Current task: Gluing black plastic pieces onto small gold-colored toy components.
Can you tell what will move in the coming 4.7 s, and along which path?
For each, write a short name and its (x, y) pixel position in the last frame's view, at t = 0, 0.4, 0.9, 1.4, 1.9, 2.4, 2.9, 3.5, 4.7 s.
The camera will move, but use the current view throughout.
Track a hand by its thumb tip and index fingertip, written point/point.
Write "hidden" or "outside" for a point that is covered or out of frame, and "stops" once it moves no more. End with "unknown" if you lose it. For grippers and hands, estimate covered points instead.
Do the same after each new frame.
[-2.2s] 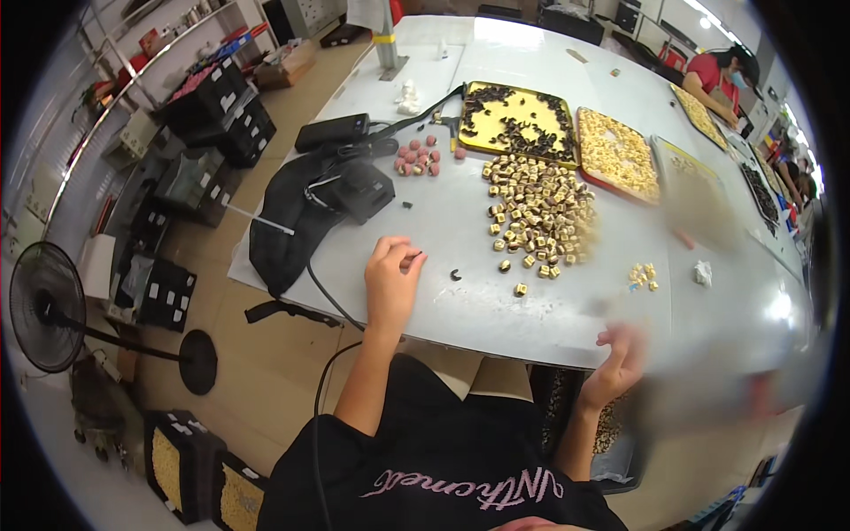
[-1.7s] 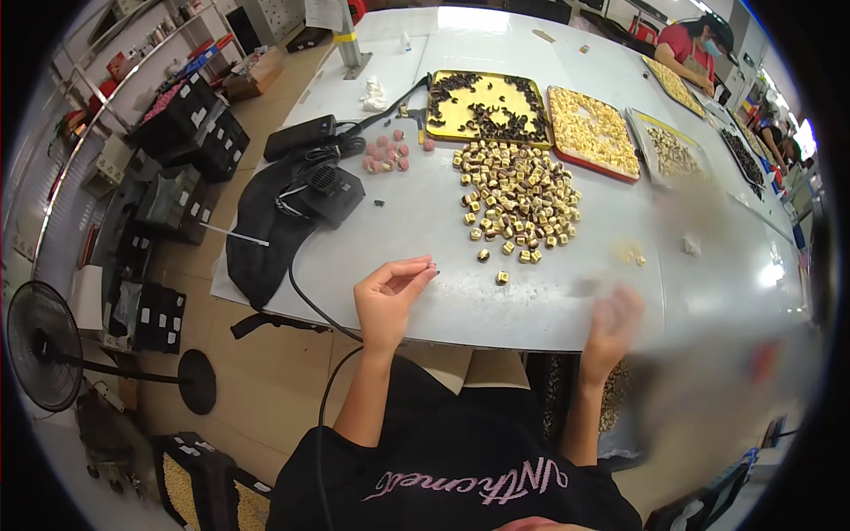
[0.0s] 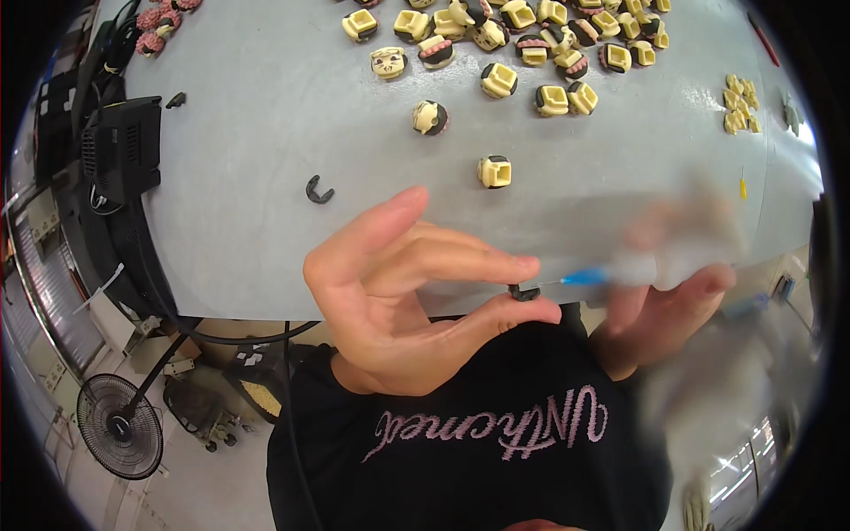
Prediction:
black C-shaped plastic piece: (523, 292) (526, 293) (524, 293) (522, 292) (524, 293) (518, 309) (520, 300) (514, 299) (526, 357)
glue bottle with blue needle tip: (671, 260) (667, 257) (677, 247) (679, 251) (680, 251) (748, 228) (712, 199) stops
small pale gold toy head: hidden hidden hidden hidden hidden hidden hidden (731, 122) (567, 325)
left hand: (541, 322)/(402, 179) (543, 328)/(412, 184) (542, 333)/(408, 183) (539, 332)/(408, 174) (530, 334)/(421, 163) (532, 312)/(441, 204) (543, 307)/(427, 197) (538, 300)/(444, 196) (541, 362)/(536, 295)
right hand: (742, 283)/(687, 199) (738, 276)/(680, 195) (741, 275)/(682, 185) (738, 271)/(687, 184) (734, 271)/(687, 184) (742, 235)/(766, 209) (687, 204)/(726, 181) (743, 148)/(754, 139) (572, 335)/(579, 310)

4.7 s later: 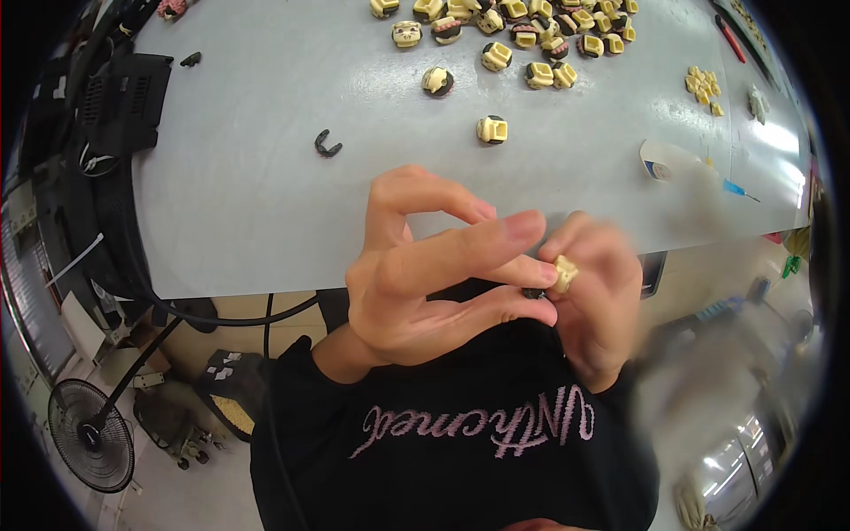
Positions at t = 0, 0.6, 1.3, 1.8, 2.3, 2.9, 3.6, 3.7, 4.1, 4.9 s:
black C-shaped plastic piece: (534, 292) (529, 300) (537, 301) (556, 293) (571, 285) (585, 270) (595, 266) (594, 269) (589, 281) (548, 309)
small pale gold toy head: (563, 275) (548, 289) (553, 306) (575, 306) (580, 288) (593, 279) (599, 275) (595, 277) (588, 286) (546, 319)
left hand: (544, 308)/(542, 215) (534, 316)/(538, 265) (527, 353)/(523, 231) (528, 357)/(539, 282) (542, 300)/(552, 264) (540, 303)/(542, 261) (543, 302)/(543, 261) (540, 305)/(539, 263) (535, 329)/(535, 289) (557, 315)/(525, 289)
right hand: (569, 284)/(573, 259) (558, 292)/(551, 262) (576, 323)/(531, 273) (601, 326)/(547, 267) (590, 304)/(569, 236) (609, 283)/(597, 227) (621, 272)/(604, 224) (621, 277)/(606, 226) (617, 287)/(609, 229) (519, 375)/(602, 251)

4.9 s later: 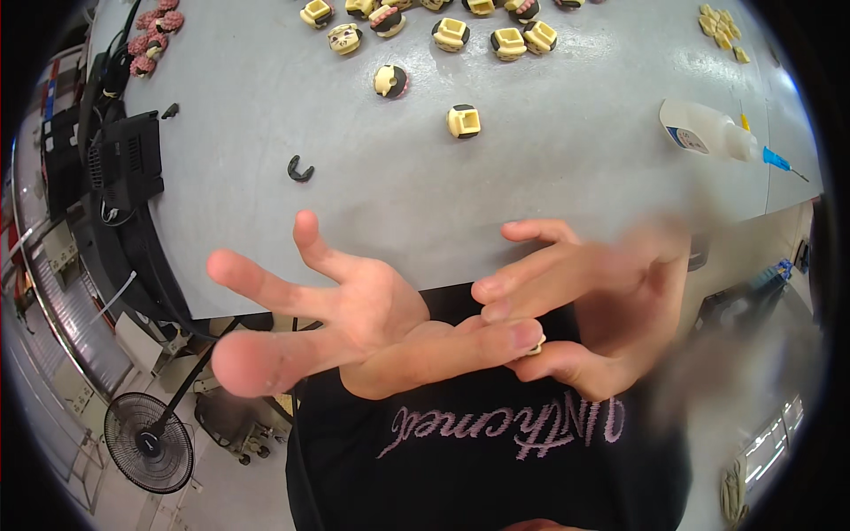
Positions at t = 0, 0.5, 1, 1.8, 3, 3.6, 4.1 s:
black C-shaped plastic piece: (539, 329) (490, 350) (444, 329) hidden hidden (259, 276) (259, 276)
small pale gold toy head: (531, 345) (484, 350) (442, 334) hidden (263, 325) (260, 266) (260, 266)
left hand: (546, 340)/(511, 307) (521, 391)/(474, 345) (433, 392)/(406, 343) unknown
right hand: (515, 395)/(606, 258) (531, 424)/(604, 179) (603, 382)/(561, 144) (579, 270)/(498, 146) (576, 281)/(507, 171) (574, 305)/(597, 186) (545, 269)/(543, 163)

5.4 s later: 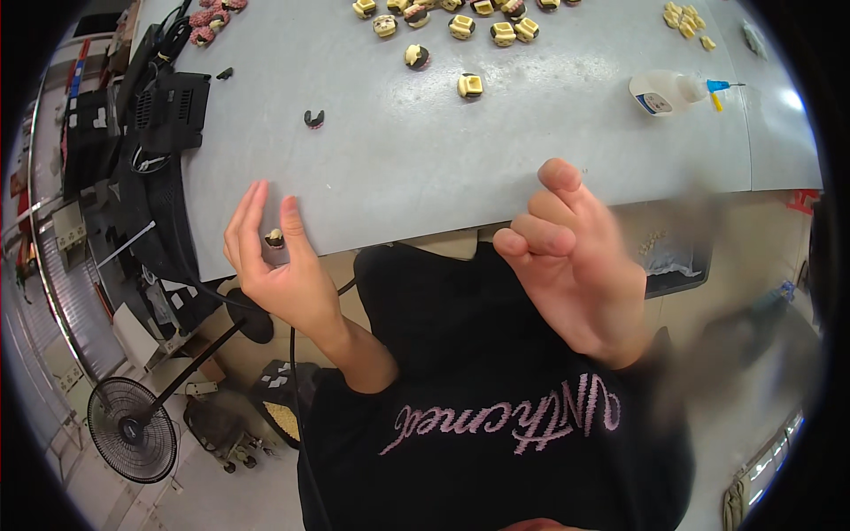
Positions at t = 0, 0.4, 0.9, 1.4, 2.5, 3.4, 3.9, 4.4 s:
black C-shaped plastic piece: (275, 243) (275, 243) (271, 245) (271, 264) (411, 270) (394, 299) (448, 308) (455, 316)
small pale gold toy head: (274, 238) (274, 238) (273, 238) (267, 260) (415, 259) (409, 295) (454, 302) (458, 317)
left hand: (288, 199)/(268, 187) (244, 241)/(223, 229) (293, 241)/(273, 225) (275, 260)/(252, 244) (401, 319)/(387, 235) (353, 345)/(391, 291) (448, 395)/(440, 282) (465, 410)/(441, 289)
right hand: (588, 266)/(553, 154) (631, 240)/(575, 147) (606, 232)/(561, 120) (668, 215)/(548, 107) (609, 251)/(565, 183) (593, 228)/(594, 177) (583, 217)/(592, 173) (589, 213)/(593, 173)

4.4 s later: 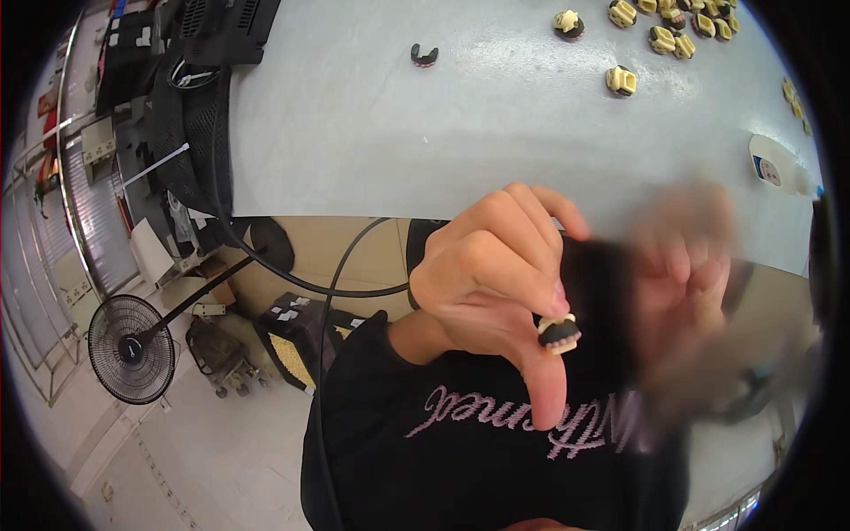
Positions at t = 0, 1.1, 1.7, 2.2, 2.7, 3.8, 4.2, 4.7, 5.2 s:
black C-shaped plastic piece: (558, 332) outside hidden hidden hidden hidden hidden hidden hidden
small pale gold toy head: (559, 333) outside hidden hidden hidden hidden hidden hidden hidden
left hand: (533, 429)/(558, 302) outside outside outside outside outside outside outside outside
right hand: (716, 269)/(711, 217) (715, 237)/(714, 205) (779, 223)/(775, 173) (752, 260)/(763, 207) (732, 277)/(751, 228) (671, 329)/(663, 304) (678, 408)/(644, 321) (634, 383)/(633, 308) unknown

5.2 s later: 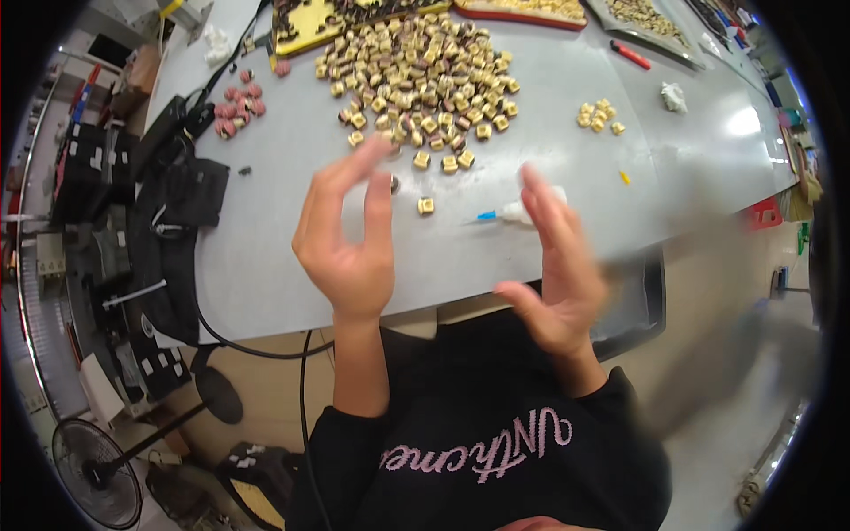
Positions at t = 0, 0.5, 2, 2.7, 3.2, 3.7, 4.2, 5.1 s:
black C-shaped plastic piece: (311, 222) (311, 222) (311, 222) (353, 241) (386, 256) (413, 255) stops
glue bottle with blue needle tip: (525, 211) (525, 211) (587, 160) (583, 154) (594, 162) (541, 205) (522, 207) (509, 207)
left hand: (381, 175)/(374, 152) (371, 246)/(385, 211) (329, 234)/(313, 220) (332, 238)/(324, 223) (392, 264)/(372, 238) (438, 270)/(375, 211) (448, 283)/(370, 206) (452, 288)/(370, 196)
right hand: (514, 268)/(556, 189) (586, 215)/(566, 163) (589, 161)/(601, 125) (566, 169)/(600, 126) (600, 162)/(591, 129) (574, 186)/(542, 171) (569, 195)/(526, 183) (559, 195)/(519, 178)

